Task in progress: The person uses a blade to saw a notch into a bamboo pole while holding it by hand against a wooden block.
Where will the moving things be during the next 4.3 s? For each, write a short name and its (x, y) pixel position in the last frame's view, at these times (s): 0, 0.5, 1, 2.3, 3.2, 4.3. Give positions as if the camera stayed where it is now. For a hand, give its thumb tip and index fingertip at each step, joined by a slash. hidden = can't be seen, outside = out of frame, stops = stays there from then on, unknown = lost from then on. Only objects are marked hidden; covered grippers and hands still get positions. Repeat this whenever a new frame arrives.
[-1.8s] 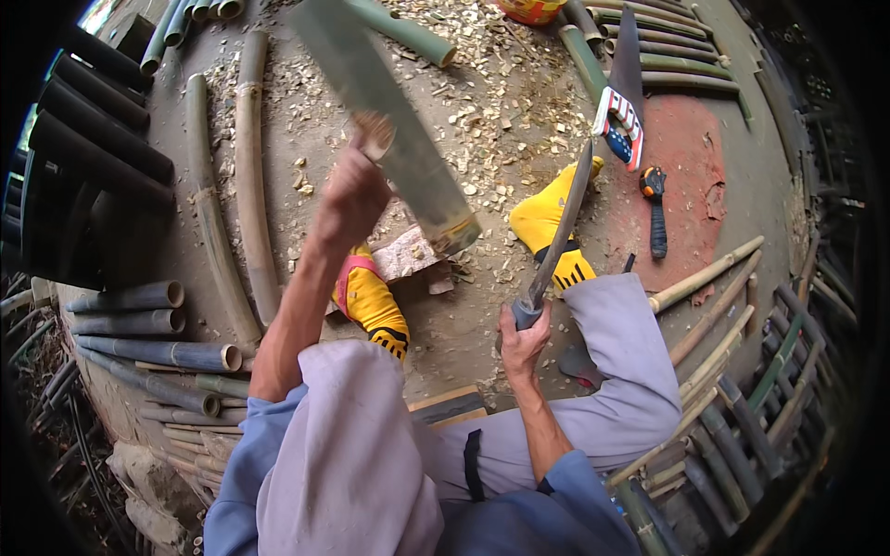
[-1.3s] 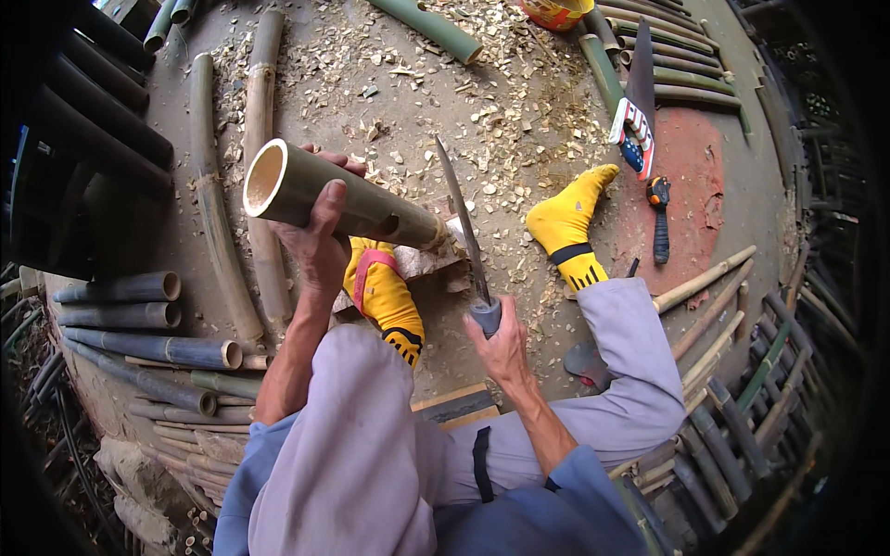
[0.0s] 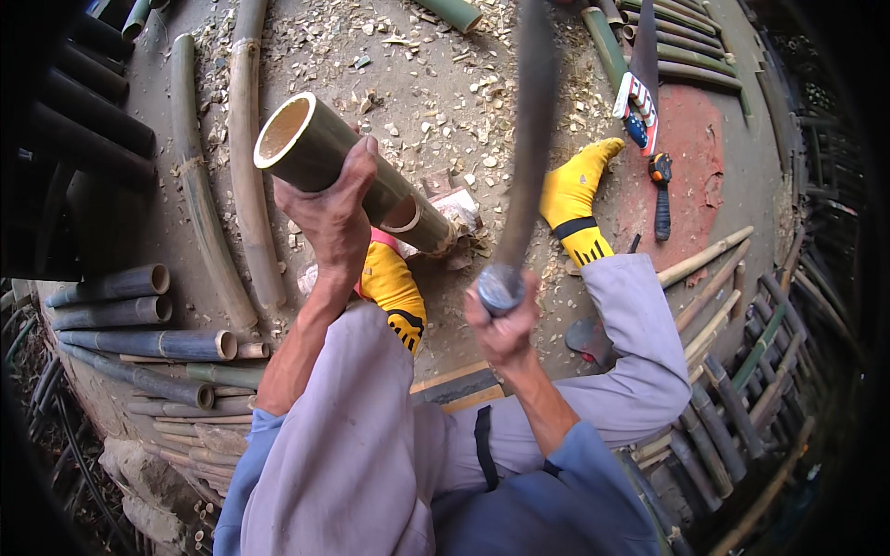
machete with gray handle: (526, 174) (463, 222) (438, 197) (445, 213) (480, 166) (448, 198)
left hand: (365, 146)/(342, 130) (360, 146)/(342, 131) (371, 158)/(352, 126) (343, 179)/(332, 116) (344, 152)/(334, 112) (313, 157)/(320, 109)
right hand: (458, 288)/(488, 261) (447, 279)/(472, 258) (447, 271)/(467, 258) (446, 273)/(463, 264) (465, 281)/(485, 257) (453, 267)/(472, 264)

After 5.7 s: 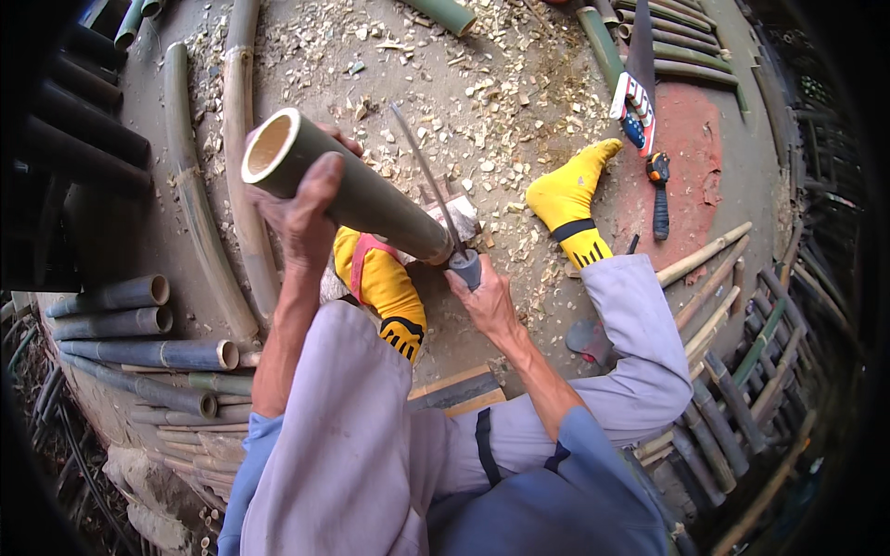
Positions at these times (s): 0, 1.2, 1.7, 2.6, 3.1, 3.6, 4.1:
green notched bamboo tube: (350, 190) (342, 180) (343, 178) (333, 190) (323, 183) (325, 180) (313, 193)
machete with gray handle: (435, 197) (446, 191) (445, 189) (438, 197) (440, 195) (433, 185) (449, 175)
left hand: (329, 159)/(306, 116) (316, 141)/(308, 120) (321, 144)/(302, 107) (298, 174)/(296, 112) (272, 150)/(271, 101) (287, 153)/(279, 112) (269, 174)/(267, 118)

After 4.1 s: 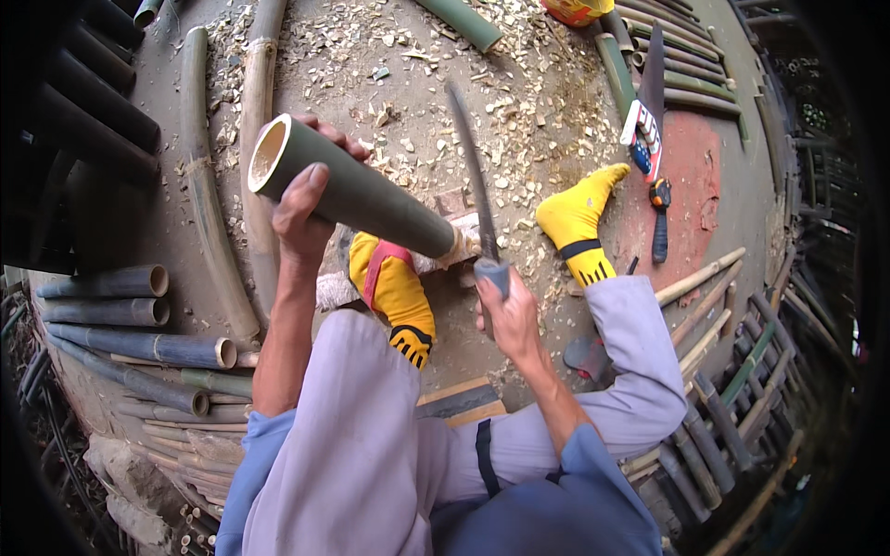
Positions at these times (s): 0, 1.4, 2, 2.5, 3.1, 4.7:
green notched bamboo tube: (356, 195) (371, 207) (354, 220) (359, 211) (386, 209) (380, 208)
machete with gray handle: (478, 192) (464, 206) (471, 195) (492, 179) (537, 190) (440, 212)
left hand: (316, 170)/(314, 113) (334, 186)/(325, 127) (310, 216)/(317, 140) (303, 178)/(294, 134) (371, 179)/(334, 130) (349, 171)/(313, 109)
right hand: (480, 280)/(483, 280) (470, 271)/(480, 272) (471, 295)/(478, 288) (485, 295)/(492, 283) (482, 308)/(497, 283) (458, 292)/(475, 275)

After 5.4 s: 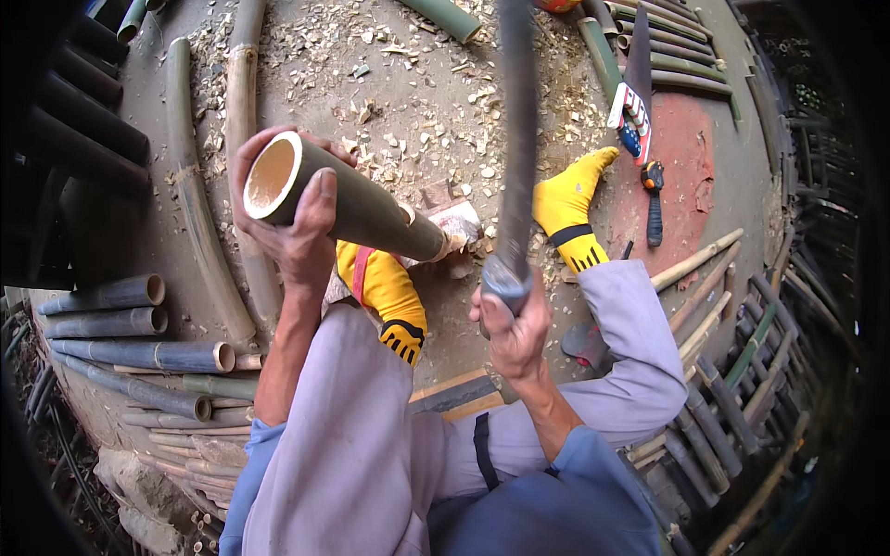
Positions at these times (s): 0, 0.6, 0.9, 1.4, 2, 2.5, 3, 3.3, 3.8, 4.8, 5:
green notched bamboo tube: (350, 206) (345, 213) (331, 222) (341, 218) (355, 208) (356, 205) (352, 214) (350, 221) (339, 217) (355, 210) (360, 200)
machete with gray handle: (519, 167) (434, 205) (493, 159) (489, 159) (512, 198) (477, 224) (465, 228) (511, 164) (472, 175) (486, 177) (450, 196)
left hand: (327, 177)/(291, 130) (310, 207)/(297, 132) (287, 219)/(275, 144) (279, 193)/(261, 135) (329, 176)/(300, 127) (312, 176)/(298, 121) (303, 217)/(301, 139) (292, 226)/(292, 145) (277, 176)/(271, 147) (305, 176)/(292, 133) (325, 179)/(305, 126)
right hand: (481, 295)/(493, 273) (451, 280)/(470, 266) (457, 286)/(471, 269) (472, 299)/(491, 275) (467, 294)/(491, 269) (469, 281)/(481, 267) (462, 283)/(473, 273) (474, 294)/(482, 279) (473, 287)/(493, 266) (465, 287)/(484, 269) (461, 283)/(474, 275)

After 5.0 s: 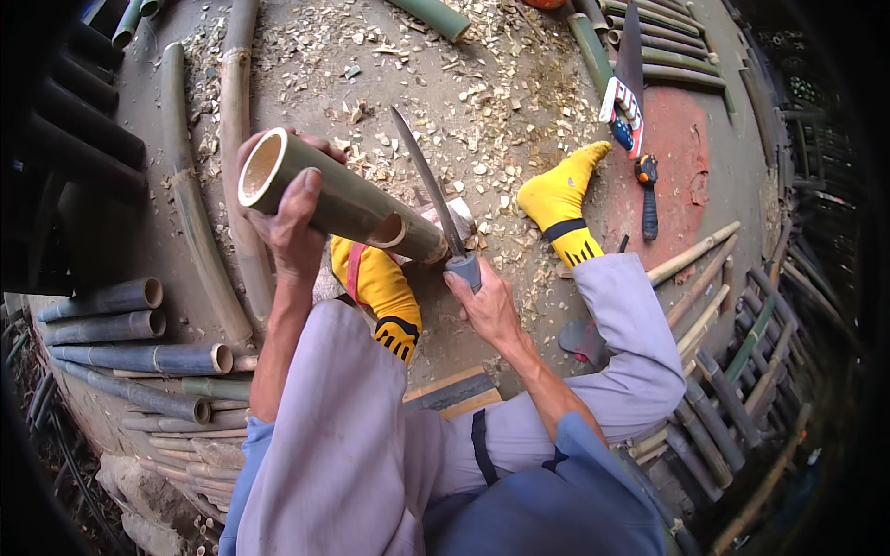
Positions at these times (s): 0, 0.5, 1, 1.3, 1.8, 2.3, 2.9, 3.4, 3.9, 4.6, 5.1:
green notched bamboo tube: (343, 203) (336, 222) (338, 216) (348, 218) (339, 230) (339, 212) (338, 216) (347, 198) (333, 214) (332, 221) (333, 232)
machete with gray handle: (435, 197) (448, 199) (456, 182) (449, 204) (445, 195) (445, 202) (486, 165) (441, 195) (449, 193) (444, 192) (463, 177)
left hand: (308, 183)/(288, 132) (291, 209)/(285, 144) (269, 191)/(262, 146) (279, 199)/(282, 145) (267, 236)/(268, 164) (258, 174)/(250, 149) (274, 206)/(263, 151) (293, 168)/(270, 134) (299, 181)/(270, 154) (278, 202)/(266, 155) (272, 238)/(262, 169)
right hand: (449, 283)/(462, 274) (453, 286)/(465, 281) (453, 286)/(471, 272) (458, 280)/(469, 273) (453, 285)/(463, 277) (459, 274)/(473, 262) (457, 282)/(480, 262) (452, 267)/(470, 258) (455, 265)/(473, 256) (455, 279)/(472, 264) (452, 284)/(472, 268)

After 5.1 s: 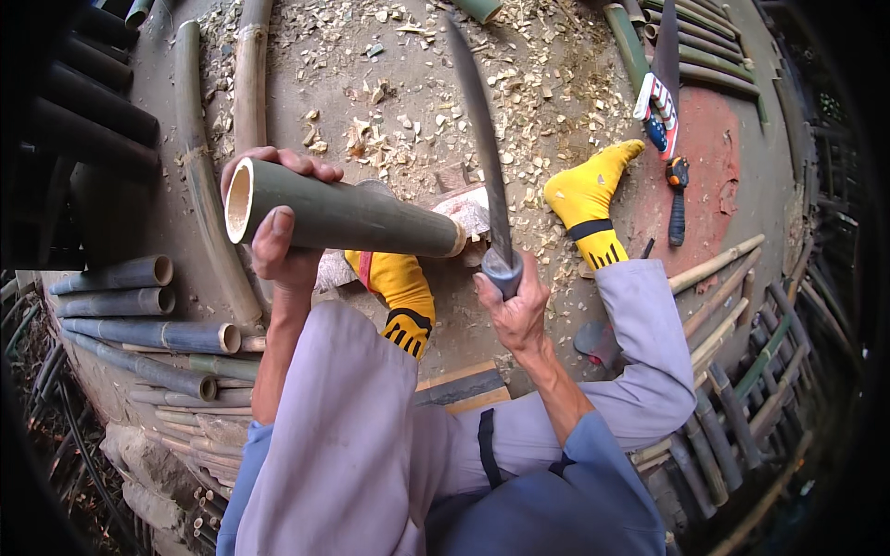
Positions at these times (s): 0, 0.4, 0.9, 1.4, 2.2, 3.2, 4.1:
green notched bamboo tube: (345, 218) (342, 217) (342, 218) (349, 227) (350, 224) (348, 232) (353, 239)
machete with gray handle: (491, 164) (465, 185) (475, 171) (499, 157) (471, 179) (484, 171) (512, 162)
left hand: (278, 224)/(271, 149) (259, 183)/(245, 137) (254, 214)/(240, 149) (283, 243)/(254, 156) (273, 214)/(228, 166) (240, 226)/(210, 188) (265, 254)/(231, 214)

